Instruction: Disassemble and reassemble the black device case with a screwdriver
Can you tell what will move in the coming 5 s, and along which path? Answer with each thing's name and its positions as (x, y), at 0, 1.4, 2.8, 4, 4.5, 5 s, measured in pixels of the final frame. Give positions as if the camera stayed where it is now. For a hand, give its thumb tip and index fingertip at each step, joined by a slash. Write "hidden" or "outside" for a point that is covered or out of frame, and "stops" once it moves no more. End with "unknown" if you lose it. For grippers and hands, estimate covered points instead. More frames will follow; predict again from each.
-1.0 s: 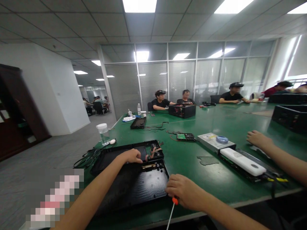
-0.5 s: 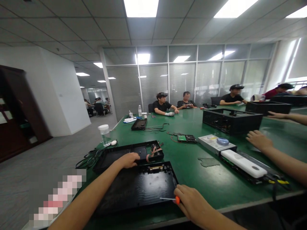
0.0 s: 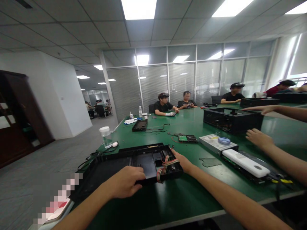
orange-handled screwdriver: (172, 149) (171, 156) (173, 153) (172, 145) (174, 155) (174, 156)
black case half with ribbon cables: (135, 166) (135, 189) stops
black case cover with gold connector: (137, 148) (140, 156) stops
left hand: (141, 187)/(143, 185) (154, 160)/(156, 162) (164, 163)/(166, 165) (162, 166)/(165, 166) (165, 164)/(166, 166) (164, 165)/(166, 166)
right hand: (170, 161)/(165, 155) (168, 159)/(170, 162) (171, 155)/(173, 158) (180, 147)/(178, 143) (178, 147)/(179, 150) (178, 149)/(180, 152)

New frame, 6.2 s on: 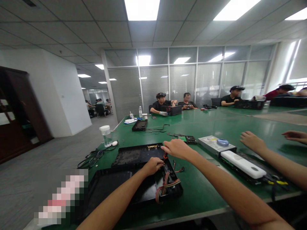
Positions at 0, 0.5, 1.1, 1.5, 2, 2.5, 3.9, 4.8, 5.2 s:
orange-handled screwdriver: (166, 155) (166, 154) (177, 150) (183, 141) (180, 205) (201, 220) (171, 157) (177, 150) (177, 151)
black case half with ribbon cables: (135, 187) (135, 188) (135, 186) (136, 185) (134, 186) (143, 194) (132, 159) stops
black case cover with gold connector: (140, 155) (140, 155) (140, 155) (140, 155) (141, 154) (142, 156) (140, 188) stops
left hand: (163, 165)/(165, 166) (163, 165)/(165, 166) (163, 164)/(165, 165) (150, 170)/(150, 171) (144, 162)/(145, 156) (144, 167)/(146, 164) (162, 174)/(165, 168) (166, 170)/(168, 172) (165, 168)/(169, 169)
right hand: (162, 148)/(167, 149) (164, 147)/(168, 146) (183, 144)/(183, 149) (178, 147)/(180, 146) (177, 196)/(176, 196) (193, 210)/(191, 211) (172, 159)/(172, 160) (175, 151)/(177, 156) (174, 152)/(177, 157)

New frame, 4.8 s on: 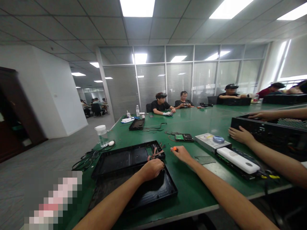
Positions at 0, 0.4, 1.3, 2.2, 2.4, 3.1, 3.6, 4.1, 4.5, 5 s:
orange-handled screwdriver: (174, 149) (173, 150) (170, 146) (171, 153) (171, 155) (162, 156) (163, 158) (175, 145) (176, 139) (171, 167)
left hand: (162, 169)/(164, 171) (162, 167)/(165, 167) (163, 167)/(164, 170) (162, 167)/(164, 166) (162, 167)/(164, 166) (162, 168)/(163, 166) (162, 167)/(163, 166) (162, 166)/(165, 164) (163, 174)/(164, 173) (152, 158)/(151, 155)
right hand: (172, 150)/(174, 154) (171, 151)/(174, 155) (172, 152)/(172, 147) (175, 144)/(176, 148) (175, 146)/(176, 149) (157, 150)/(165, 150) (158, 153)/(166, 151) (183, 142)/(182, 146) (183, 140)/(182, 144) (168, 168)/(170, 169)

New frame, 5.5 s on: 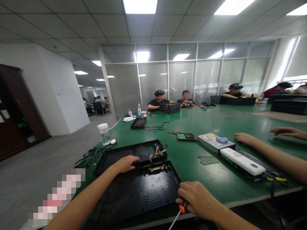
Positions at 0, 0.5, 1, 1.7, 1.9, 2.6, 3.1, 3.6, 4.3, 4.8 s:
orange-handled screwdriver: (181, 210) (167, 180) (173, 149) (174, 153) (173, 154) (172, 156) (173, 155) (170, 143) (171, 154) (170, 154)
black case half with ribbon cables: (130, 157) (130, 159) (132, 185) stops
black case cover with gold connector: (138, 190) (136, 180) (141, 152) stops
left hand: (134, 168)/(139, 163) (132, 166)/(138, 161) (129, 216)/(135, 213) (144, 178)/(145, 173) (144, 165)/(143, 167) (157, 162)/(160, 162) (159, 162)/(161, 163) stops
right hand: (180, 200)/(182, 200) (172, 181)/(170, 178) (174, 156)/(170, 147) (171, 156)/(170, 158) (172, 157)/(172, 160) (169, 158)/(172, 164) (171, 157)/(173, 161) (175, 151)/(175, 151) (176, 147)/(176, 150) (176, 148)/(176, 151)

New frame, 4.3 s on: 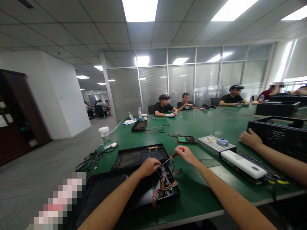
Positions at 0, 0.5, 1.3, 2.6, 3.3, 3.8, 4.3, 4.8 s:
orange-handled screwdriver: (172, 157) (170, 157) (168, 158) (164, 154) (179, 137) (175, 203) (178, 197) (177, 174)
black case half with ribbon cables: (131, 190) (132, 189) (132, 190) (132, 189) (132, 188) (133, 192) (135, 186) (130, 156)
black case cover with gold connector: (140, 157) (140, 157) (140, 157) (140, 157) (140, 157) (142, 155) (138, 150) (135, 180)
left hand: (160, 167)/(162, 167) (160, 167)/(162, 167) (160, 167)/(162, 168) (158, 168)/(161, 169) (147, 180)/(143, 178) (144, 163)/(139, 166) (138, 162)/(140, 159) (136, 205)/(137, 206)
right hand: (176, 150)/(176, 153) (176, 151)/(176, 154) (169, 150)/(174, 155) (163, 146)/(169, 148) (174, 144)/(176, 144) (180, 204)/(176, 201) (177, 195)/(176, 192) (167, 163)/(160, 158)

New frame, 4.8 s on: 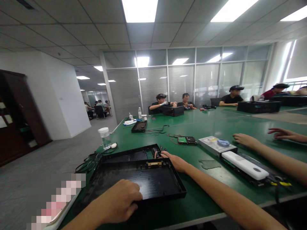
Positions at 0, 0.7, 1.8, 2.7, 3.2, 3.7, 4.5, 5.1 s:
orange-handled screwdriver: (178, 176) (177, 153) (179, 153) (174, 148) (177, 150) (173, 157) (170, 159) (160, 157)
black case cover with gold connector: (135, 183) (135, 190) stops
right hand: (167, 165)/(161, 159) (174, 153)/(171, 153) (175, 152)/(173, 154) (176, 157)/(175, 150) (181, 147)/(183, 150) (175, 149)/(177, 152) (170, 153)/(174, 156) (156, 152)/(162, 150)

